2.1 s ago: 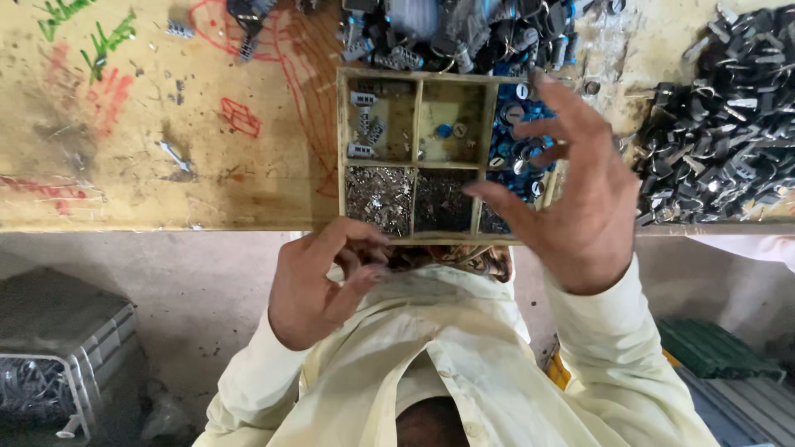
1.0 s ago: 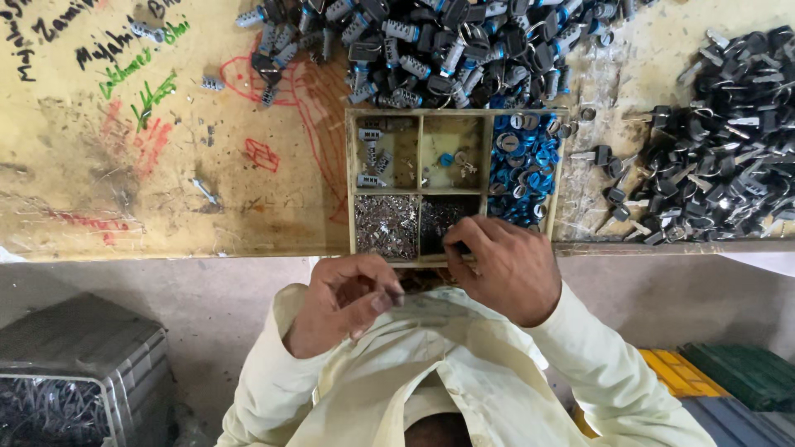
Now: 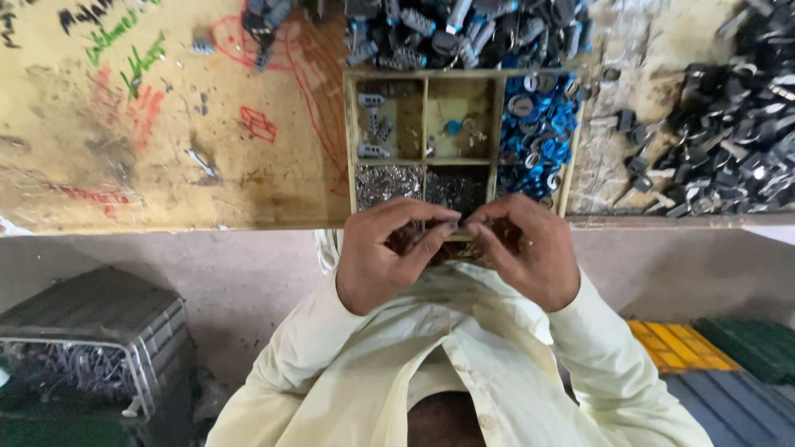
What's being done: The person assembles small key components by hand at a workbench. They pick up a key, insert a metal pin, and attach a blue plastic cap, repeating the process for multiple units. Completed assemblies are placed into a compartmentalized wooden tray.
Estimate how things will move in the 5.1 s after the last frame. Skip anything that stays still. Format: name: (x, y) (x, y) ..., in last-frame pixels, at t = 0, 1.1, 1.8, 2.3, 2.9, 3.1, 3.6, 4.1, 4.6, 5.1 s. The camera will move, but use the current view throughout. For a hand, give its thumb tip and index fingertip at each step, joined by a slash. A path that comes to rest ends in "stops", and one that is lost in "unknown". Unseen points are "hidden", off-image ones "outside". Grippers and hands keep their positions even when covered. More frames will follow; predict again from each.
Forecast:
small metal lock shutter: (456, 227) (467, 240) (481, 239) (467, 229) (466, 234) (466, 238) (473, 236) (471, 235) (491, 232) (473, 220)
left hand: (442, 231)/(447, 213) (452, 244)/(454, 229) (469, 240)/(480, 231) (461, 238)/(466, 227) (457, 244)/(463, 232) (459, 248)/(464, 234) (465, 246)/(468, 233) (467, 247)/(469, 234) (481, 235)/(492, 230) (462, 224)/(477, 220)
right hand: (478, 229)/(480, 219) (484, 238)/(501, 226) (496, 243)/(508, 235) (505, 217)/(502, 210) (500, 218)/(501, 209) (501, 220)/(504, 211) (510, 224)/(519, 211) (499, 216)/(503, 207) (502, 234)/(516, 230) (483, 231)/(498, 225)

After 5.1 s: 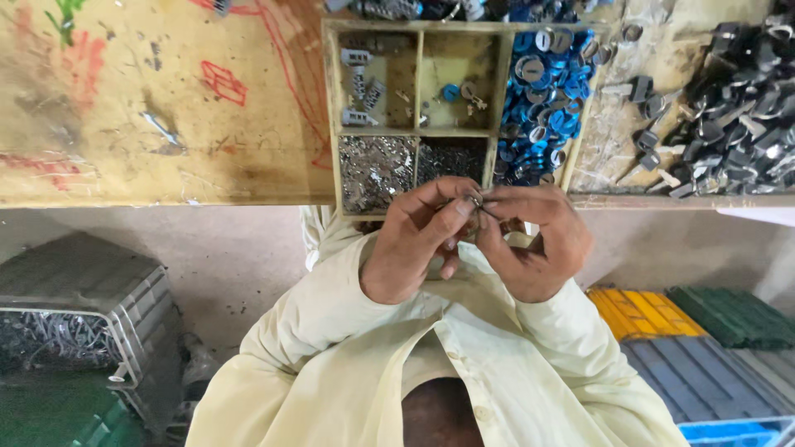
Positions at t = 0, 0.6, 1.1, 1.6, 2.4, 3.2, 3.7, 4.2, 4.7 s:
grey lock cylinder: (373, 93) (373, 93) (419, 158) (461, 216) (428, 202) (407, 196) (456, 219) (456, 218) (495, 234)
blue lock cap: (450, 92) (450, 92) (450, 92) (450, 92) (450, 92) (461, 164) (467, 207) (460, 218) (509, 238)
small metal lock shutter: (475, 200) (421, 234) (384, 201) (431, 223) hidden hidden (455, 235) hidden hidden
left hand: (462, 205)/(479, 199) (417, 240)/(424, 225) (381, 209)/(377, 194) (417, 226)/(418, 214) (424, 217)/(411, 200) (389, 219)/(392, 194) (439, 251)/(453, 218) (444, 258)/(449, 222) (500, 276)/(513, 242)
right hand: (486, 211)/(503, 207) (436, 249)/(437, 228) (374, 111)/(369, 85) (465, 225)/(474, 200) (449, 216)/(443, 194) (443, 93)/(441, 69) (473, 227)/(470, 204) (477, 234)/(467, 215) (527, 236)/(517, 207)

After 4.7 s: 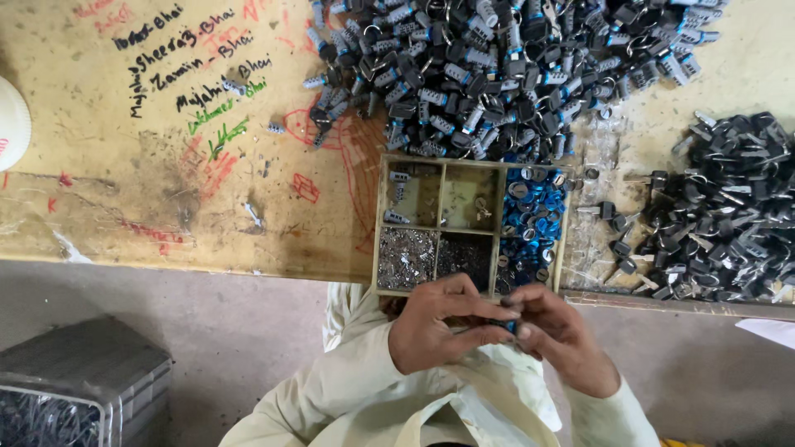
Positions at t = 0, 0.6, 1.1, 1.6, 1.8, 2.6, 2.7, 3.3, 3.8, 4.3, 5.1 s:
grey lock cylinder: (499, 324) (487, 301) (493, 313) (520, 321) (535, 312) (597, 275) stops
blue lock cap: (511, 327) (501, 305) (503, 312) (534, 297) (546, 291) (594, 267) stops
black-headed keys on a ring: hidden (655, 263) (508, 294) (543, 304) (616, 265) (592, 248) stops
small metal lock shutter: hidden hidden hidden hidden hidden hidden hidden (449, 286) (483, 294) stops
left hand: (500, 340)/(508, 310) (492, 321)/(500, 296) (484, 319)/(493, 313) (503, 340)/(514, 325) (445, 306)/(440, 288) (423, 288)/(420, 277) (424, 284)/(421, 273) (439, 292)/(446, 279) (465, 303)/(471, 291) (468, 296)/(475, 282) (467, 296)/(471, 287)
right hand: (523, 318)/(514, 296) (639, 266)/(664, 266) (529, 316)/(557, 309) (553, 326)/(584, 314) (600, 274)/(621, 263) (474, 286)/(476, 274) (473, 289)/(476, 280) (471, 290)/(478, 278) (493, 297)/(492, 294) (502, 291)/(493, 289) (498, 291)/(490, 291)

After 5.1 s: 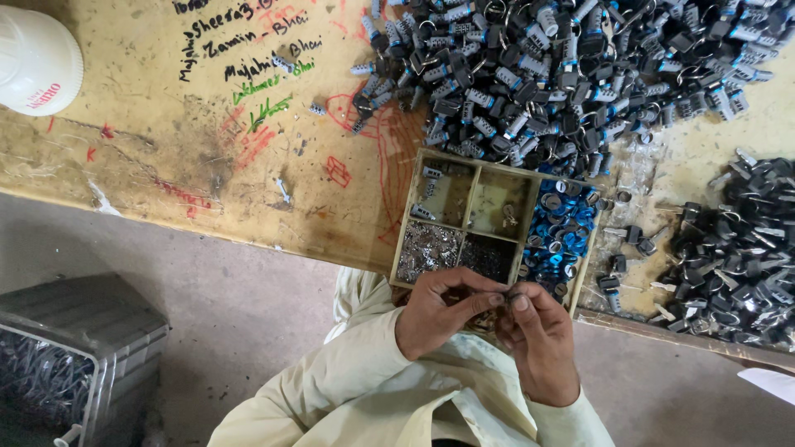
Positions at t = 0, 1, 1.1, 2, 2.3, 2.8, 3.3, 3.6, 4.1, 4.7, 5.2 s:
small metal lock shutter: (507, 297) (506, 312) (507, 311) (502, 312) (497, 307) (499, 307) (505, 305) (507, 296) (514, 290) (508, 283) (506, 284)
left hand: (493, 300)/(497, 291) (493, 316)/(501, 301) (495, 321)/(501, 305) (497, 322)/(499, 304) (494, 317)/(494, 300) (496, 320)/(496, 301) (502, 314)/(505, 301) (496, 293)/(502, 302) stops
right hand: (522, 300)/(513, 299) (512, 317)/(515, 313) (515, 319)/(515, 316) (532, 306)/(539, 289) (536, 297)/(541, 287) (517, 297)/(522, 286) (534, 308)/(545, 294) (513, 307)/(524, 300) (518, 300)/(529, 293) (518, 292)/(531, 286) (512, 292)/(528, 290)

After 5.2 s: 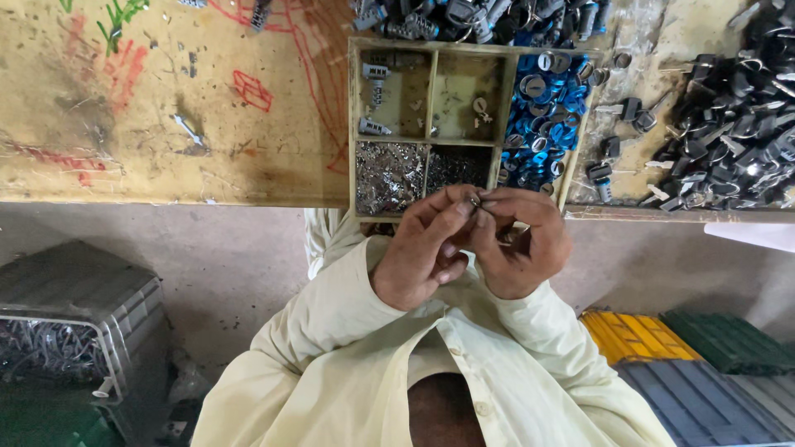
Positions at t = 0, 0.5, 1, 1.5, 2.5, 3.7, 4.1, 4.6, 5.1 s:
grey lock cylinder: (604, 191) (604, 191) (604, 191) (604, 191) (604, 191) (604, 191) (604, 191) (604, 191) (552, 194)
grey lock cylinder: (376, 94) (376, 94) (442, 170) (495, 233) (467, 222) (492, 251) (478, 241) (465, 248) (483, 267)
blue lock cap: (601, 181) (601, 181) (601, 181) (601, 181) (601, 181) (601, 181) (601, 181) (601, 181) (561, 192)
blue lock cap: hidden hidden hidden hidden hidden (501, 234) (494, 227) (485, 242) (517, 265)
small metal lock shutter: (475, 200) (410, 215) (378, 200) (476, 236) hidden (501, 249) (491, 237) hidden hidden
left hand: (458, 207)/(471, 206) (401, 226)/(403, 210) (375, 208)/(371, 196) (469, 242)/(465, 229) (460, 242)/(446, 224) (487, 257)/(501, 225) (480, 247)/(488, 220) (477, 255)/(492, 224) (506, 276)/(519, 249)
right hand: (483, 209)/(500, 205) (441, 228)/(428, 216) (398, 136)/(382, 115) (494, 244)/(512, 207) (480, 243)/(476, 221) (514, 243)/(522, 221) (503, 238)/(513, 219) (495, 248)/(499, 240) (601, 179)/(602, 170)

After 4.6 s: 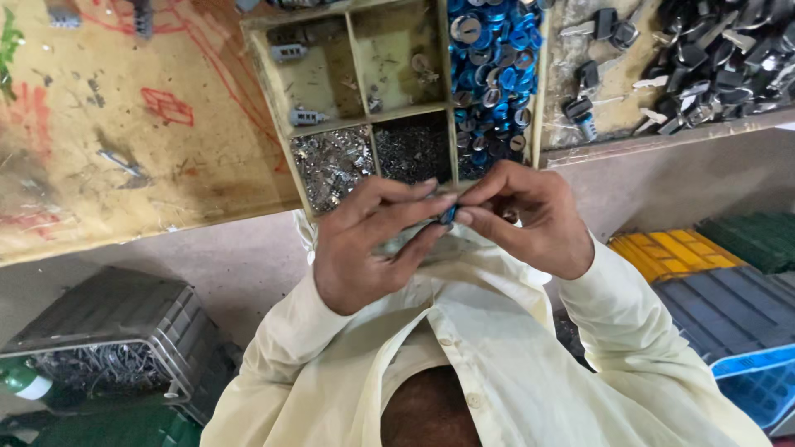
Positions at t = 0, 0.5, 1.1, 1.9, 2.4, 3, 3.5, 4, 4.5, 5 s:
grey lock cylinder: (586, 129) (519, 145) (439, 165) (390, 167) hidden hidden hidden hidden hidden hidden
grey lock cylinder: (440, 216) (467, 233) (462, 227) (392, 225) hidden hidden hidden hidden hidden hidden
blue lock cap: (583, 118) (529, 142) (465, 170) (401, 177) hidden hidden hidden hidden hidden hidden
blue lock cap: (448, 215) (486, 237) (479, 231) (408, 222) hidden hidden hidden hidden hidden hidden
black-headed keys on a ring: (583, 93) (587, 92) (504, 188) (407, 201) hidden hidden hidden hidden hidden hidden
small metal lock shutter: hidden hidden hidden hidden hidden hidden hidden (328, 198) (419, 198) (422, 200)
left hand: (438, 234)/(445, 198) (477, 250)/(486, 219) (467, 245)/(480, 218) (403, 245)/(401, 214) (357, 206)/(346, 187) (348, 207)/(337, 193) (345, 202)/(344, 182) (319, 211)/(320, 189) (394, 207)/(403, 193) (403, 212)/(407, 195)
right hand: (466, 215)/(469, 206) (584, 109)/(582, 98) (506, 215)/(524, 167) (442, 226)/(437, 209) (416, 165)/(413, 145) (414, 191)/(399, 174) (413, 193)/(409, 174) (420, 203)/(424, 188) (441, 204)/(441, 196) (436, 207)/(447, 199)

